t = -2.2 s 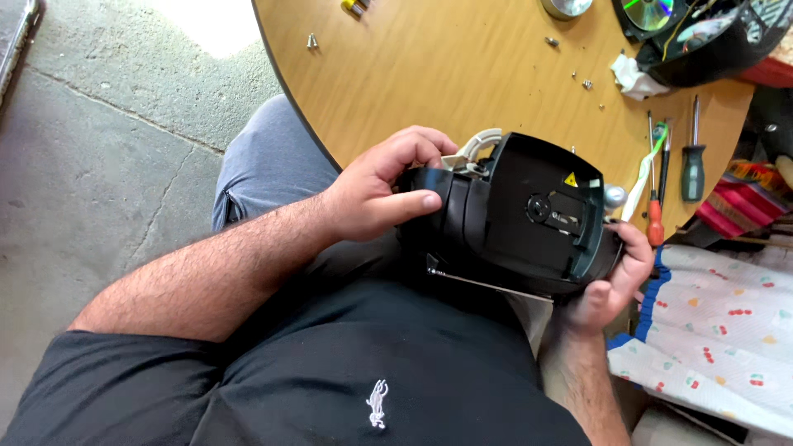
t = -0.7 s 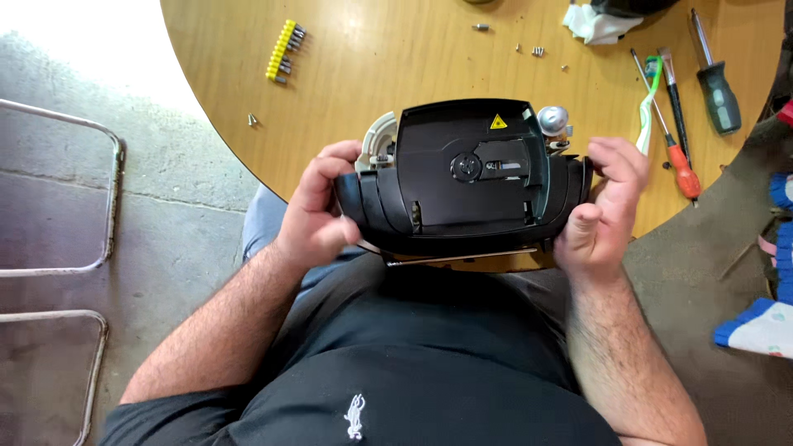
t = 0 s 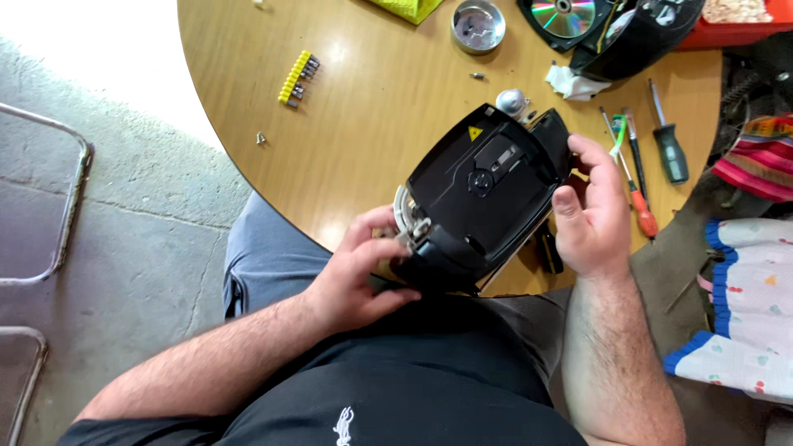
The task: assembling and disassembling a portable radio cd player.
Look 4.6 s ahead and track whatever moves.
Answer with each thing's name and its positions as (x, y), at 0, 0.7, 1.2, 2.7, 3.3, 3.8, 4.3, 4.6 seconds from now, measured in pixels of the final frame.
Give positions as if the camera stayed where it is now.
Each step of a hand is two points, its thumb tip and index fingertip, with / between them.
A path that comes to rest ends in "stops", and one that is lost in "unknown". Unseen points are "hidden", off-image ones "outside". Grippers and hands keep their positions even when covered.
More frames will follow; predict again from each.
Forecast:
black portable radio CD player body: (483, 198) (507, 218) (513, 221) (520, 222) (519, 220) (480, 215) stops
left hand: (416, 293)/(405, 250) (430, 345)/(459, 304) (406, 314)/(424, 278) (477, 245)/(471, 202) (461, 267)/(457, 183) (445, 305)/(434, 219) (446, 276)/(443, 240) (438, 257)/(401, 181)
right hand: (563, 193)/(574, 140) (569, 198)/(565, 133) (618, 178)/(633, 125) (533, 312)/(565, 274) (600, 301)/(572, 263) (573, 252)/(530, 242) (618, 254)/(537, 223) (600, 327)/(573, 225)

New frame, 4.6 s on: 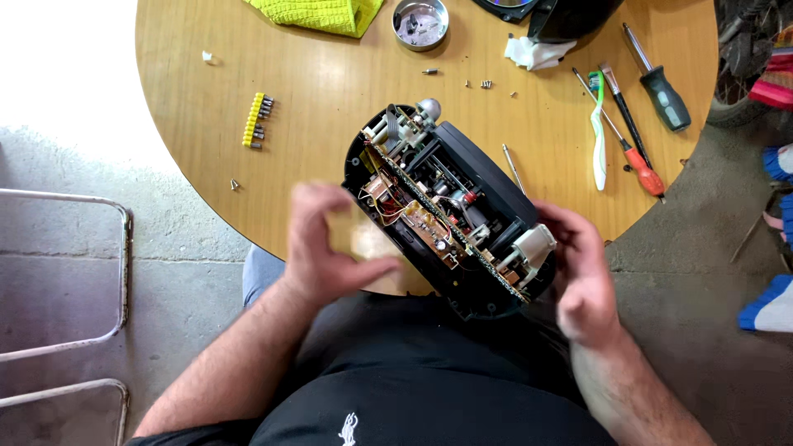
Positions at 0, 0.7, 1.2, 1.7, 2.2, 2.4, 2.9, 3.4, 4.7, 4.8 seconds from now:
black portable radio CD player body: (451, 213) (438, 219) (435, 229) (434, 224) (410, 219) (409, 219) (425, 223) (449, 222) stops
left hand: (405, 267)/(351, 201) (369, 265)/(319, 190) (371, 286)/(307, 217) (346, 269)/(313, 192) (340, 269)/(313, 190) (339, 269)/(314, 188) (335, 272)/(308, 192) (359, 260)/(339, 250) (338, 262)/(339, 258) (334, 258)/(335, 265)
right hand: (574, 313)/(544, 205) (517, 295)/(552, 193) (524, 278)/(551, 194) (552, 267)/(569, 211) (417, 228)/(422, 211) (419, 221)/(420, 217) (568, 223)/(590, 194) (560, 276)/(564, 272) (509, 300)/(515, 290) (509, 301)/(515, 291)

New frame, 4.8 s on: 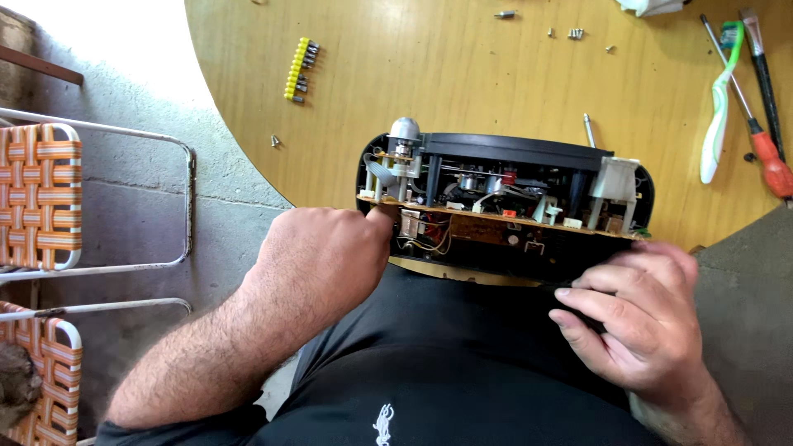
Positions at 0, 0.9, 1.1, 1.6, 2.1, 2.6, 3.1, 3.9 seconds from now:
black portable radio CD player body: (502, 208) (497, 206) (498, 206) (496, 208) (486, 210) (479, 209) (481, 212) (499, 209)
left hand: (361, 233)/(362, 240) (435, 232)/(383, 246) (427, 213)/(383, 251) (409, 222)/(397, 221) (401, 249)/(398, 241) (412, 256)/(402, 246) (402, 258)/(391, 251) (389, 271)/(378, 227)
right hand: (554, 308)/(563, 297) (543, 302)/(553, 284) (538, 300)/(549, 278) (573, 303)/(582, 285) (582, 302)/(595, 275) (538, 293)/(574, 282) (537, 286)/(563, 282) (550, 305)/(569, 279)

